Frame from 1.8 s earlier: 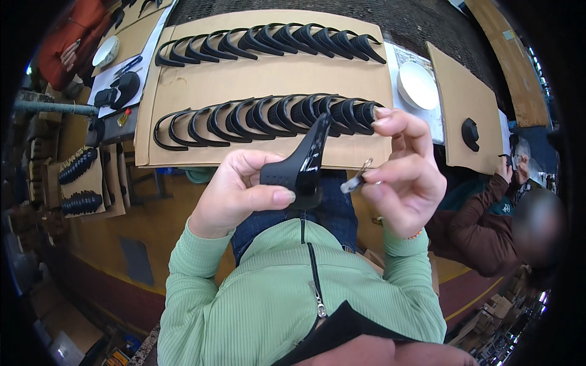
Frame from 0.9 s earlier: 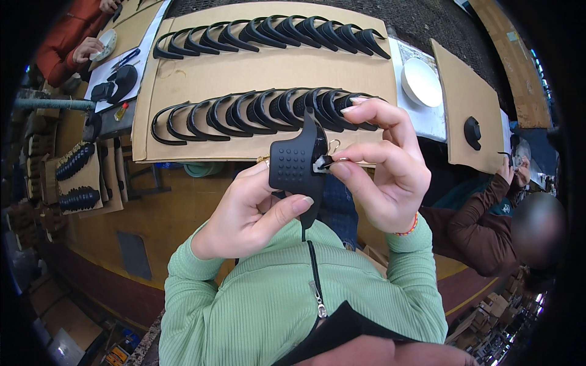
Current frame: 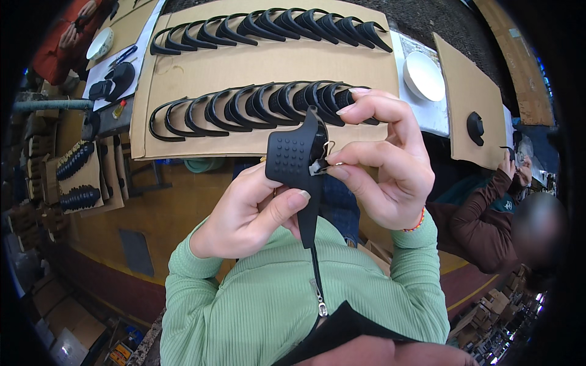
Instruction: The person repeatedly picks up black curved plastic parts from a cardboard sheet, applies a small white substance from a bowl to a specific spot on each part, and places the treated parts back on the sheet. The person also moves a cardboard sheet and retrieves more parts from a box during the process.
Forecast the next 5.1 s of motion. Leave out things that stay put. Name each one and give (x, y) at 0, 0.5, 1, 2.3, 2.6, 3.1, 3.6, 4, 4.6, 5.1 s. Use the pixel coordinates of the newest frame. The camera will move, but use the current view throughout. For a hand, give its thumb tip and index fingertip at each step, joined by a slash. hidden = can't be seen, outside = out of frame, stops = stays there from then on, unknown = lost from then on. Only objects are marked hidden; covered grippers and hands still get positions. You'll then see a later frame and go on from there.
black curved plastic part: (298, 160) (295, 158) (289, 151) (278, 138) (272, 133) (279, 147) (221, 124) (104, 137) (136, 131) (140, 128)
binder clip with white pad: (320, 165) (315, 171) (312, 180) (307, 209) (305, 218) (326, 124) (262, 250) (308, 183) (343, 147) (416, 131)
left hand: (300, 194)/(314, 182) (294, 184)/(309, 180) (290, 169)/(310, 170) (283, 153)/(301, 155) (274, 149)/(294, 149) (261, 172)/(291, 160) (209, 148)/(236, 139) (108, 145)/(109, 125) (130, 134)/(140, 125) (120, 143)/(121, 136)
right hand: (335, 174)/(339, 155) (332, 181)/(334, 162) (333, 187)/(336, 172) (333, 214)/(332, 204) (330, 224)/(330, 218) (333, 139)/(344, 123) (296, 236)/(285, 235) (321, 184)/(320, 176) (350, 155)/(354, 146) (414, 139)/(417, 136)

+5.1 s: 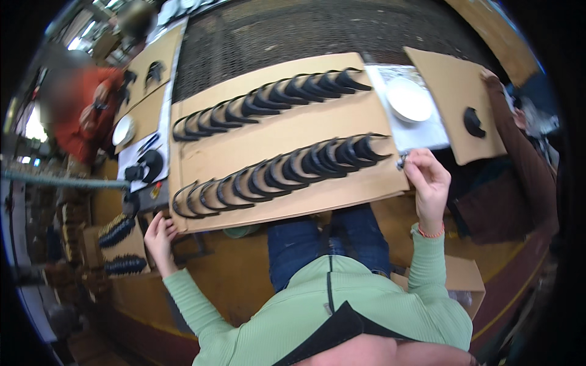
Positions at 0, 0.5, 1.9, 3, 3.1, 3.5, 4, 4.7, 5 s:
binder clip with white pad: (402, 161) (415, 140) (408, 141) stops
cardboard sheet with rows of black parts: (279, 139) (279, 139) (274, 131) (274, 131) (276, 135) (277, 134) (275, 133) (275, 134) (275, 128)
plain cardboard sheet: hidden hidden hidden (345, 205) (345, 205) (345, 205) (295, 211) (234, 218) (213, 220)
left hand: (162, 219)/(162, 212) (176, 228)/(173, 220) (239, 223)/(233, 209) (174, 222)/(182, 214) (171, 219)/(180, 210) (168, 225)/(179, 214) (171, 227)/(180, 214) (173, 217)/(181, 207) (175, 209)/(185, 201)
right hand: (407, 167)/(408, 163) (419, 140)/(419, 139) (407, 162)/(404, 160) (407, 145)/(399, 147) (407, 147)/(399, 149) (403, 170)/(397, 152) (398, 182)/(389, 151) (407, 186)/(399, 155) (407, 190)/(401, 158)

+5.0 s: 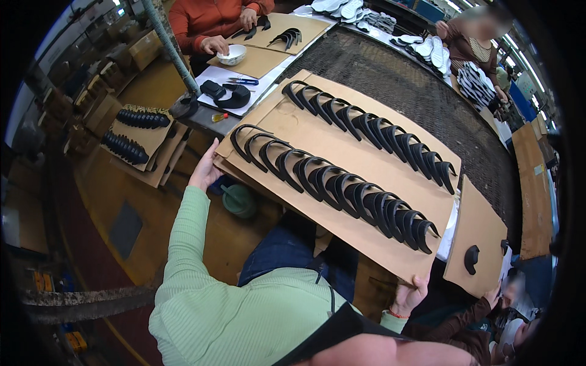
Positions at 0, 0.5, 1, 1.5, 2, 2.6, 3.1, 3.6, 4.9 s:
cardboard sheet with rows of black parts: (348, 157) (351, 152) (353, 149) (357, 153) (355, 155) (339, 189) (344, 184) (337, 182) hidden
plain cardboard sheet: (247, 180) (286, 195) (273, 191) (215, 208) (134, 209) (135, 258) (164, 277) (158, 269) hidden
left hand: (219, 143)/(232, 145) (239, 178)/(245, 171) (212, 195)/(217, 184) (119, 195)/(126, 182) (38, 223)/(45, 210) (59, 218)/(58, 209) (66, 238)/(64, 222) (48, 259)/(45, 232) unknown
right hand: (416, 279)/(426, 253) (402, 282)/(417, 260) (396, 283)/(413, 262) (399, 282)/(410, 262) (405, 281)/(416, 257) (384, 278)/(395, 255) (381, 266)/(391, 243) (376, 260)/(378, 242) unknown

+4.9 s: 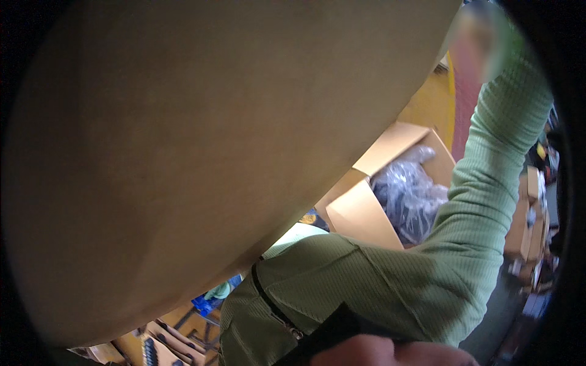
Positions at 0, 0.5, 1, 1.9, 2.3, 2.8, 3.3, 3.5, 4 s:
plain cardboard sheet: hidden hidden (536, 203) (458, 236) (455, 234) (474, 230) (318, 67) (157, 112) (130, 207)

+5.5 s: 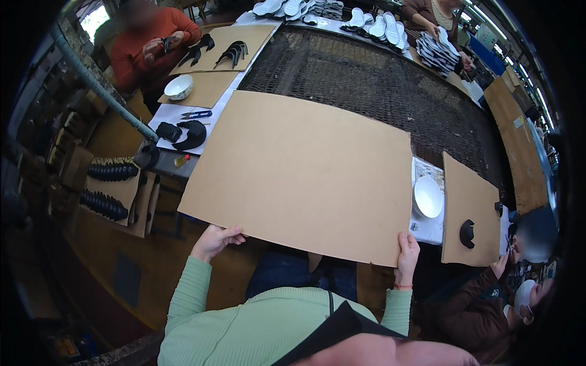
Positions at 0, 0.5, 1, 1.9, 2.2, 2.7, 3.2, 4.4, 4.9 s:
plain cardboard sheet: (307, 174) (306, 171) (321, 173) stops
stack of black curved parts: (192, 135) (192, 135) (196, 133) (313, 189) (348, 230) (328, 211) (299, 173) stops
left hand: (238, 228)/(241, 224) (239, 249)/(247, 246) (198, 138)/(188, 117) (276, 197)/(299, 196) (321, 241)/(329, 247) (303, 226)/(326, 210) (295, 177)/(302, 150) (289, 163)/(291, 128) (294, 166)/(296, 132)
right hand: (402, 233)/(398, 228) (405, 239)/(401, 237) (408, 270)/(407, 265) (424, 270)/(422, 266) (429, 284)/(429, 279) (422, 297)/(421, 293) outside outside outside

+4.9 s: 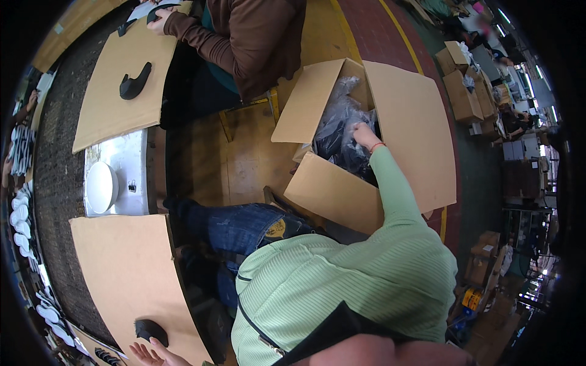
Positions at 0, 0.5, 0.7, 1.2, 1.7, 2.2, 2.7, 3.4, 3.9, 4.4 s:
clear plastic bag of black parts: (348, 128) (345, 127) (347, 126) (347, 127) (349, 124) (354, 119) (353, 109) (342, 108) stops
left hand: (147, 340)/(127, 346) (146, 348)/(132, 351) (146, 332)/(131, 329) (158, 319)/(139, 316) (164, 316)/(143, 313) (205, 287)/(182, 281) (203, 284)/(182, 277) (201, 280)/(182, 273) (204, 277)/(184, 269) (209, 274)/(188, 266)
right hand: (355, 134)/(352, 131) (337, 145)/(341, 136) (333, 141)/(343, 130) (337, 137)/(346, 132) (341, 142)/(338, 135) (337, 142)/(338, 135) (336, 140)/(338, 133) (314, 137)/(315, 129) (306, 142)/(307, 134) (306, 147)/(306, 140)

